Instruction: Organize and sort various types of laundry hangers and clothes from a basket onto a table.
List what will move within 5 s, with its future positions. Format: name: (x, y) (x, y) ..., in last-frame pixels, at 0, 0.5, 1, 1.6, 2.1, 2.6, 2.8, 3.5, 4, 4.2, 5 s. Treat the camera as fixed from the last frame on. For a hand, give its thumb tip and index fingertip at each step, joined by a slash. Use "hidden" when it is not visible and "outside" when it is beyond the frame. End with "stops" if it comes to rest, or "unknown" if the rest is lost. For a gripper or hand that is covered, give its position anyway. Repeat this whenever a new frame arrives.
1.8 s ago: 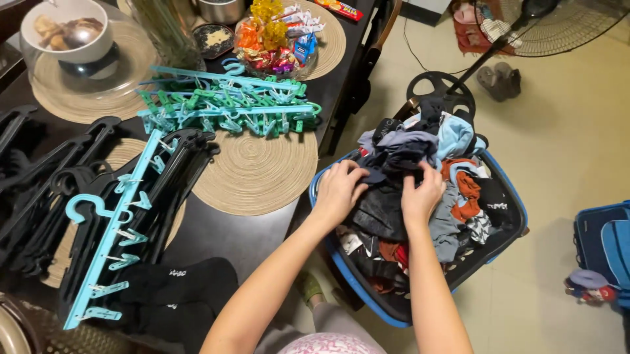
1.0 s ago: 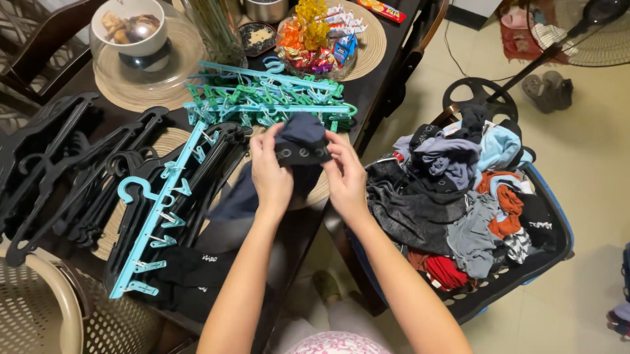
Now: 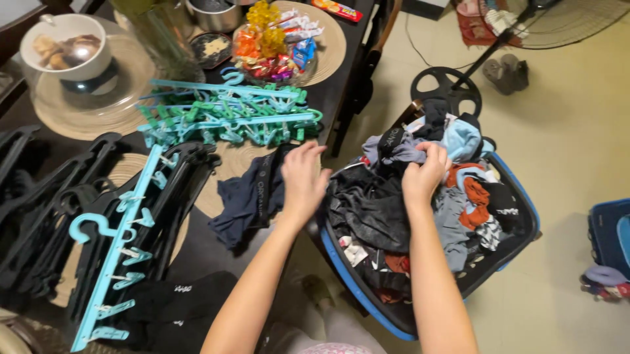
gray-purple underwear with black waistband: (399, 148) (286, 153) (243, 182) (254, 188) stops
black sock with white toe: (504, 208) (504, 208) (504, 208) (489, 200) (416, 186) (376, 194) (347, 201) (217, 247) (203, 252) stops
dark gray drawstring shorts: (369, 208) (369, 208) (369, 208) (369, 208) (369, 208) (369, 208) (369, 208) (369, 208) (369, 208) (369, 208) (472, 177)
left hand: (325, 173)/(320, 147) (274, 170)/(245, 126) (300, 182)/(290, 158) (418, 191)/(426, 174) (406, 215)/(400, 163) (340, 179)/(335, 184) (323, 170)/(328, 183) (198, 258)/(197, 261) (301, 231)/(298, 213) (367, 247)/(380, 208) (442, 177)/(459, 153)
right hand: (418, 164)/(418, 149) (319, 172)/(318, 160) (397, 170)/(397, 159) (495, 209)/(503, 206) (438, 201)/(436, 185) (405, 191)/(425, 175) (354, 206)/(369, 187) (244, 205)/(249, 196) (331, 216)/(325, 207) (409, 240)/(405, 221) (497, 215)/(503, 204)

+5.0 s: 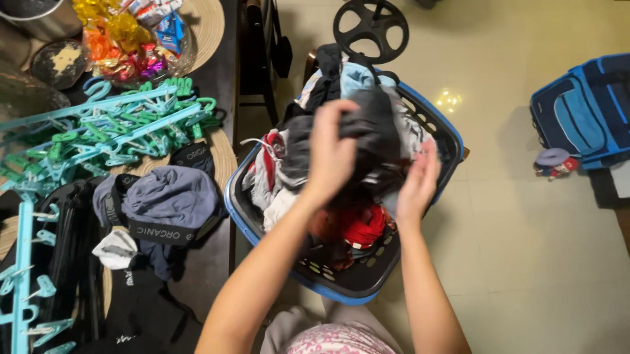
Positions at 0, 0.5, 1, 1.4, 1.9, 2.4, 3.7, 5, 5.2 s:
dark gray drawstring shorts: (349, 138) (357, 170) (360, 180) (372, 182) (390, 174) (390, 174) (390, 174) hidden hidden
light blue garment: (358, 79) (358, 79) (358, 79) (358, 79) (365, 100) (314, 205) (276, 212) stops
turquoise clip hanger: (22, 305) (22, 305) (22, 305) (22, 305) (22, 305) (22, 305) (22, 305) (24, 353) (26, 353)
stack of black hangers: (71, 265) (71, 265) (71, 265) (71, 265) (71, 265) (71, 265) (71, 265) (98, 264) (108, 252)
left hand: (346, 138)/(353, 108) (327, 170)/(316, 146) (308, 155)/(302, 138) (294, 190)/(291, 185) (295, 186)/(294, 179) (315, 196)/(307, 156) (94, 316)/(70, 310) outside outside
right hand: (415, 158)/(421, 145) (379, 162)/(393, 142) (360, 182)/(358, 175) (378, 183)/(376, 169) (363, 121)/(367, 108) (332, 225)/(333, 205) (167, 246)/(154, 243) (112, 290)/(60, 287) (125, 282)/(81, 275)

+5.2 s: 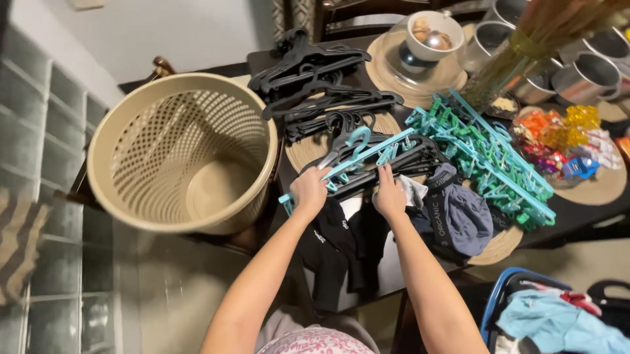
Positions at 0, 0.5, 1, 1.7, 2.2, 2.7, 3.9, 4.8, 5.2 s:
turquoise clip hanger: (349, 162) (343, 164) (340, 154) (102, 162) (76, 157) (93, 165) (176, 305) outside outside
pair of black socks with white logos: (330, 246) (330, 246) (319, 242) (172, 265) (122, 264) (118, 238) outside outside outside
beige perforated laundry basket: (183, 152) (183, 152) (183, 152) (183, 152) (183, 152) (183, 152) (239, 306) outside outside
stack of black hangers: (379, 169) (379, 172) (377, 169) (350, 169) stops
left hand: (322, 179)/(330, 167) (317, 182)/(323, 171) (298, 186)/(299, 171) (118, 217)/(112, 210) (87, 203)/(74, 198) (90, 202)/(85, 192) (155, 330)/(148, 323) outside outside
right hand: (379, 194)/(380, 165) (380, 184)/(379, 167) (398, 177)/(401, 157) (249, 208)/(246, 208) (135, 235)/(125, 227) (156, 243)/(156, 236) outside outside outside

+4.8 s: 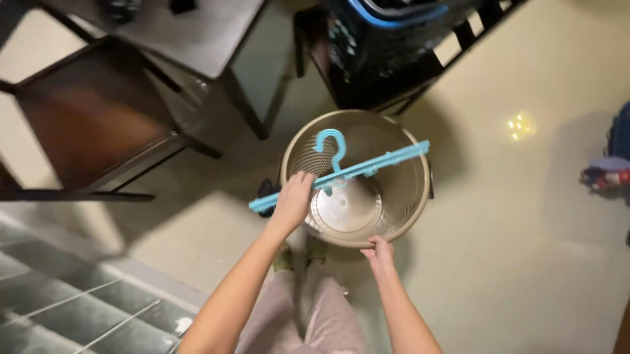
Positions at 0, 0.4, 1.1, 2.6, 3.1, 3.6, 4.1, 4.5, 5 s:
turquoise clip hanger: (341, 177) (373, 193) (303, 175) outside outside outside outside stops
pair of black socks with white logos: (266, 195) (312, 175) (240, 183) outside outside outside outside stops
beige perforated laundry basket: (356, 179) (387, 211) (370, 217) hidden hidden hidden hidden hidden hidden
dark wooden chair: (89, 118) (89, 118) (89, 118) (89, 118) (89, 118) (89, 118) outside outside outside
left hand: (312, 189)/(313, 179) (341, 194)/(350, 186) (276, 189)/(282, 175) outside outside outside outside outside outside
right hand: (370, 237)/(371, 235) (369, 262)/(367, 259) (334, 226)/(336, 219) outside outside outside outside outside outside

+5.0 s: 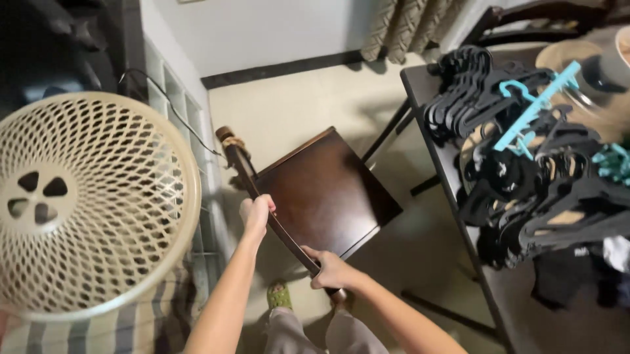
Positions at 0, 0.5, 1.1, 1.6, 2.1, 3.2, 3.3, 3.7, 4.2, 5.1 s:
turquoise clip hanger: (537, 106) (537, 106) (537, 106) (537, 106) (572, 138) (434, 213) (404, 217) (361, 209) (348, 203) (388, 236)
pair of black socks with white logos: (497, 187) (497, 187) (497, 187) (497, 187) (514, 211) (353, 255) (333, 266) (318, 243) (317, 229) hidden
dark wooden chair: (310, 202) (314, 178) (322, 167) (319, 160) stops
left hand: (269, 201)/(268, 209) (303, 210)/(302, 213) (329, 191)/(339, 202) (490, 159)/(491, 154) (531, 162)/(528, 164) (361, 228)/(367, 218) (341, 230)/(346, 220) (332, 185)/(336, 162) (322, 175)/(334, 168) (441, 222)/(454, 209)
right hand: (313, 286)/(298, 247) (387, 225)/(364, 213) (407, 182)/(388, 179) (520, 184)/(526, 167) (512, 203)/(561, 196) (408, 214)/(406, 209) (385, 217)/(383, 216) (346, 207)/(344, 204) (341, 207)/(341, 201) (427, 269)/(425, 259)

